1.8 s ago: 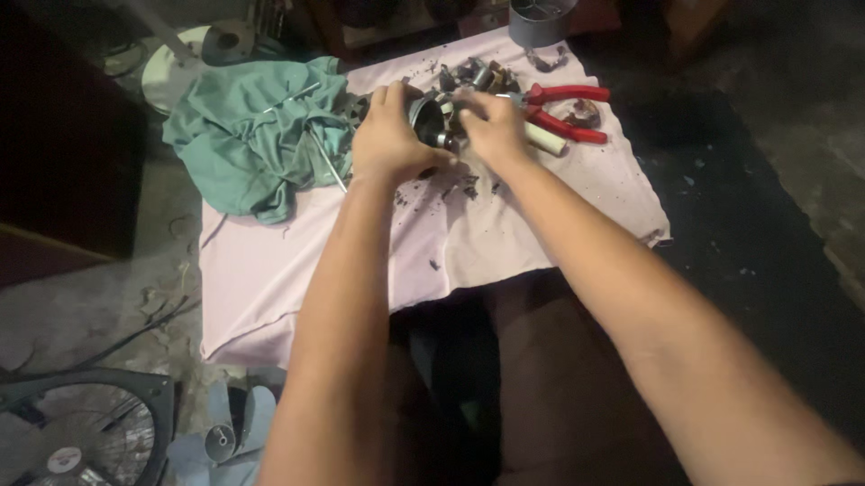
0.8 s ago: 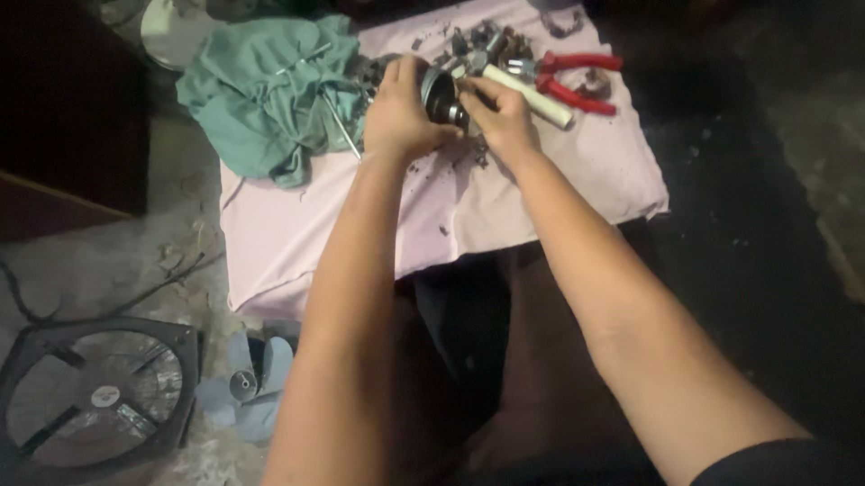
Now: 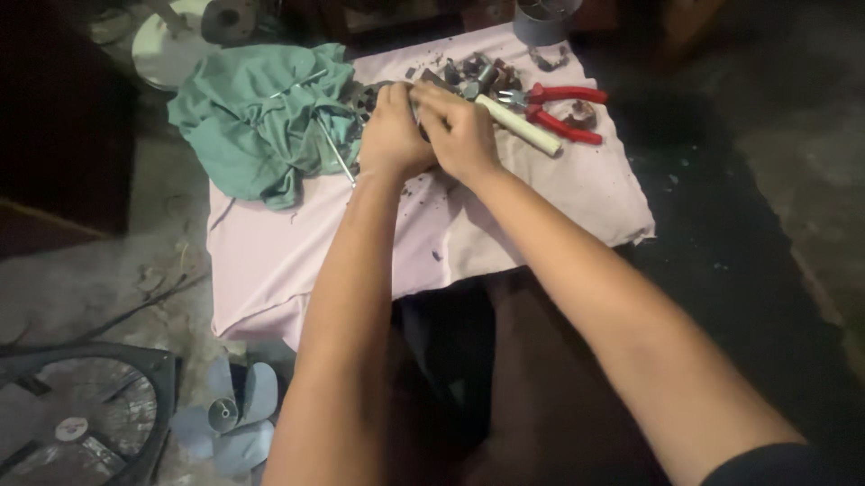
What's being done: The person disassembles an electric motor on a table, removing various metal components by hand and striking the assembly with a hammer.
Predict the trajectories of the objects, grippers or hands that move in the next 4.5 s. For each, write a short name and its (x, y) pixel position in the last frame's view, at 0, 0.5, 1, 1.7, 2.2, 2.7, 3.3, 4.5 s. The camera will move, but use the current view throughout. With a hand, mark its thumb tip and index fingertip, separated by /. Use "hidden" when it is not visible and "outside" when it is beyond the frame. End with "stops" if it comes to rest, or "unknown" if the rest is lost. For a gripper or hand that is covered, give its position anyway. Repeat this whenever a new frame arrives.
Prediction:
left hand: (443, 133)/(410, 90) (440, 153)/(410, 91) (447, 155)/(406, 94) (444, 153)/(396, 92) (444, 143)/(404, 101) (434, 136)/(406, 104) (439, 123)/(408, 103) (526, 194)/(531, 139)
right hand: (423, 112)/(419, 92) (437, 100)/(433, 84) (417, 86)/(421, 82) (418, 86)/(427, 85) (408, 75)/(417, 76) (416, 75)/(421, 61) (411, 91)/(415, 89) (409, 73)/(419, 77)

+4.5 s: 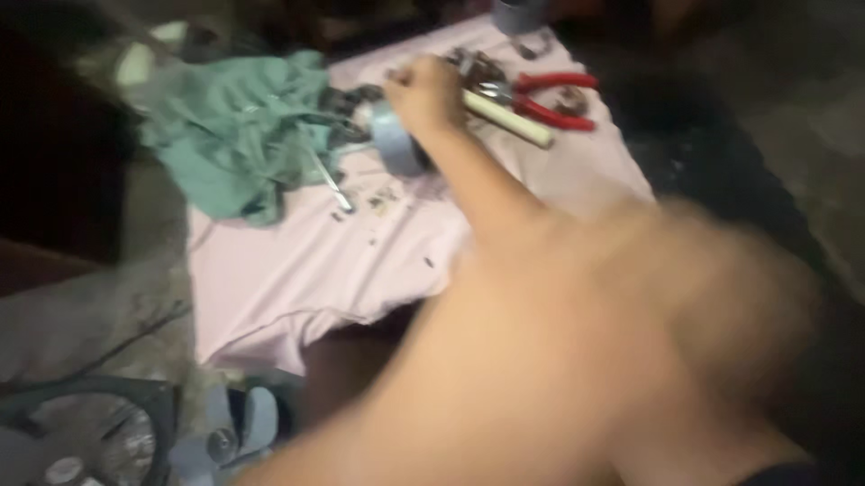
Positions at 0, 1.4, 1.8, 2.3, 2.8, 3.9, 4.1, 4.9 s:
left hand: (507, 198)/(507, 140) (408, 186)/(367, 101) (412, 168)/(367, 101) (407, 183)/(359, 102) (413, 176)/(352, 104) (332, 94)/(316, 95) (339, 109)/(319, 108) (382, 129)/(377, 99)
right hand: (386, 82)/(397, 86) (373, 95)/(382, 93) (386, 145)/(387, 135) (375, 122)/(379, 118) (359, 110)/(372, 109) (353, 70)/(350, 46) (358, 95)/(367, 90) (378, 89)/(376, 87)

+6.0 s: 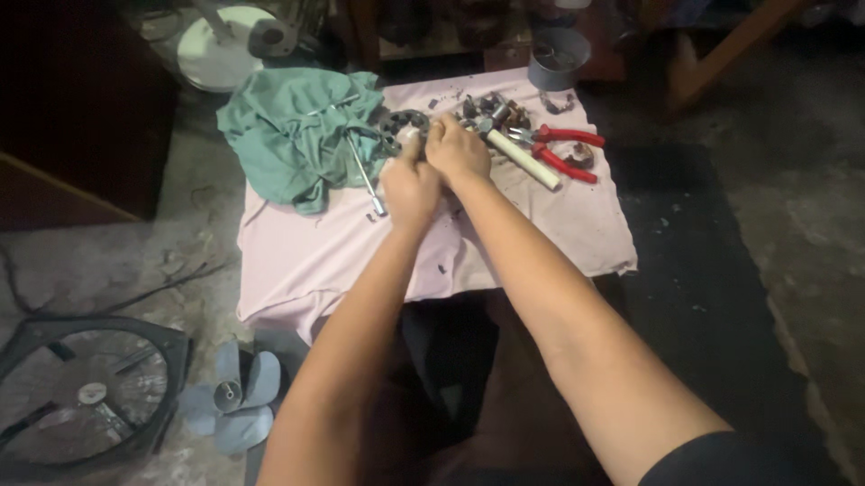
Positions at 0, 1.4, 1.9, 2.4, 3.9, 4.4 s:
left hand: (423, 167)/(418, 134) (434, 129)/(424, 141) (422, 143)/(420, 149) (423, 145)/(414, 151) (426, 132)/(425, 129) (443, 137)/(437, 134)

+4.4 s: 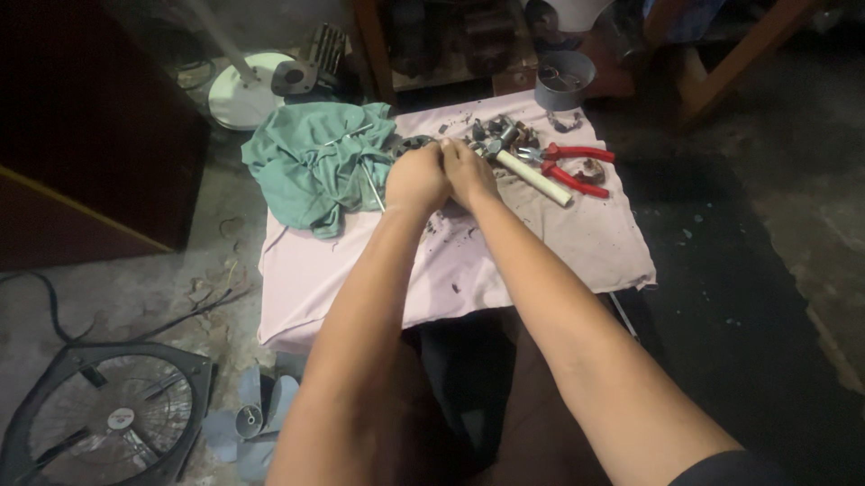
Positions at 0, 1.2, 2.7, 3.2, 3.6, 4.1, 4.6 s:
left hand: (448, 160)/(442, 157) (429, 195)/(432, 181) (499, 191)/(433, 124) (491, 179)/(438, 142) (483, 184)/(436, 154) (477, 155)/(439, 151) (461, 149)/(455, 152)
right hand: (447, 141)/(446, 142) (461, 160)/(470, 158) (456, 147)/(459, 155) (474, 157)/(477, 166) (466, 148)/(456, 130) (474, 155)/(480, 150) (471, 154)/(481, 154)

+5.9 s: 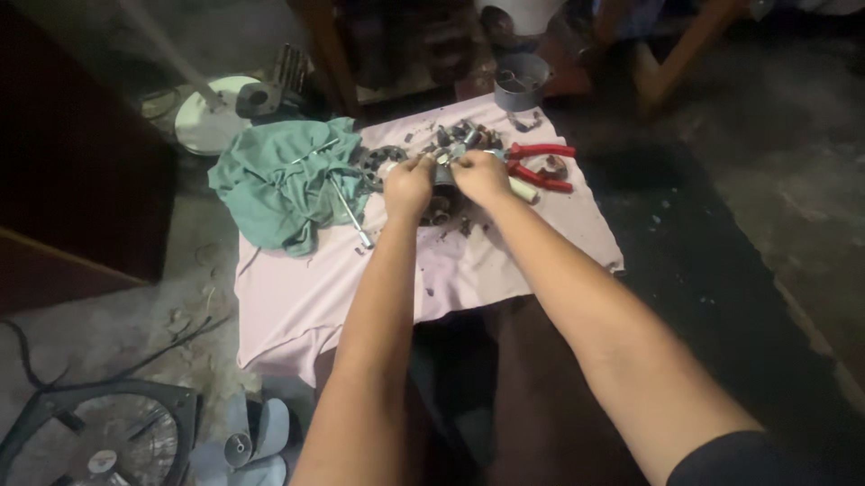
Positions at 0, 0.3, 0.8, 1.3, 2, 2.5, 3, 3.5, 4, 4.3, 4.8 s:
right hand: (451, 163)/(457, 165) (450, 170)/(458, 174) (446, 168)/(458, 172) (439, 166)/(450, 169) (442, 169)/(454, 174) (437, 170)/(448, 168) (446, 171)/(456, 177) (446, 162)/(461, 168) (441, 171)/(451, 171) (440, 176)/(449, 179) (451, 168)/(454, 184)

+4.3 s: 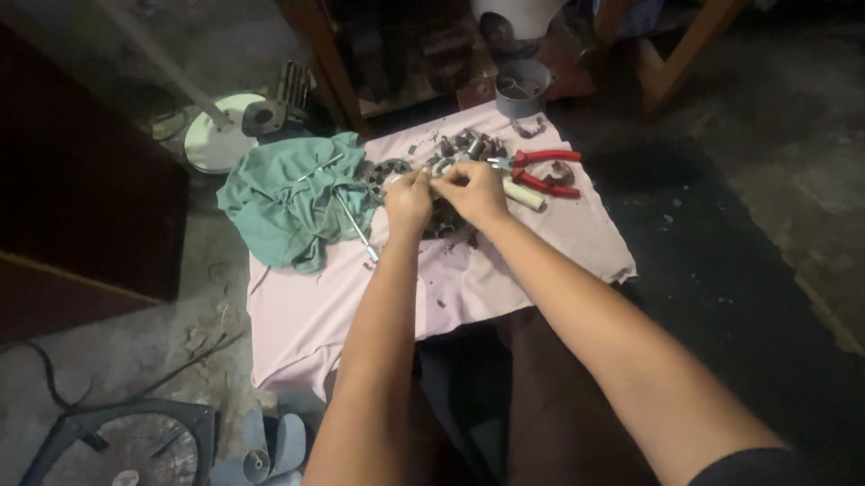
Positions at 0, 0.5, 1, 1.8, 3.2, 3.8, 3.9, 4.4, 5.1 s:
right hand: (441, 188)/(450, 189) (450, 179)/(454, 195) (457, 176)/(460, 176) (452, 174)/(458, 180) (442, 179)/(439, 174) (447, 175)/(444, 172) (445, 175)/(444, 171) (442, 178)/(443, 176) (440, 183)/(437, 180)

